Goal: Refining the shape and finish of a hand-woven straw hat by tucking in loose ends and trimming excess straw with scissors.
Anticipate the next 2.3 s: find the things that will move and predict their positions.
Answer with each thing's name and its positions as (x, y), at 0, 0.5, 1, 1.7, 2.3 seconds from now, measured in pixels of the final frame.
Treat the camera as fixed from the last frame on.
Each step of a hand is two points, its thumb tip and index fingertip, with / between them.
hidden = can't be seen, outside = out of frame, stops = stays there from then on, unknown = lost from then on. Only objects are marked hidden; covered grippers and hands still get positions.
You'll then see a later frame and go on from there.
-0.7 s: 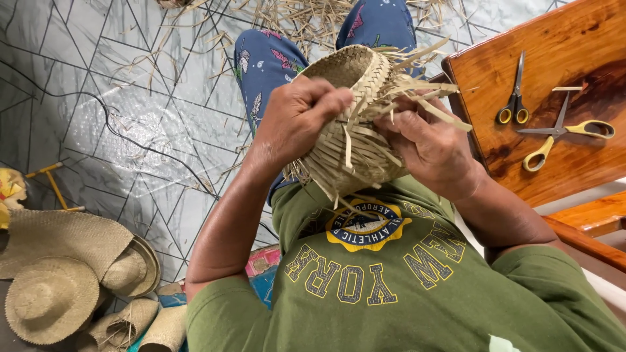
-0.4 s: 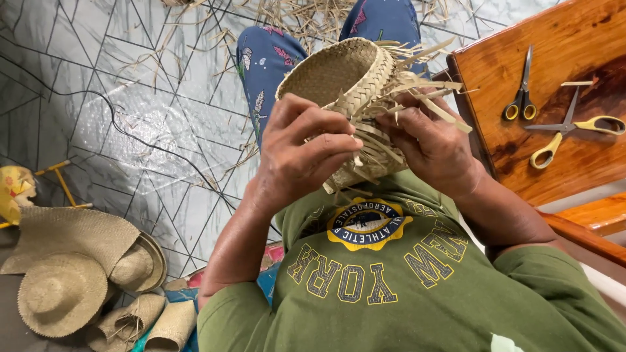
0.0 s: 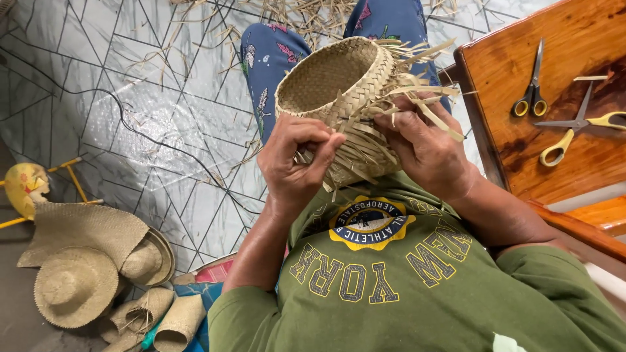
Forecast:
left hand: (341, 134)/(329, 139) (325, 132)/(329, 130) (326, 128)/(326, 114) (331, 134)/(325, 103) (323, 127)/(328, 101)
right hand: (383, 122)/(378, 120) (377, 125)/(373, 122) (383, 127)/(375, 124) (380, 121)/(382, 130) (377, 130)/(385, 131)

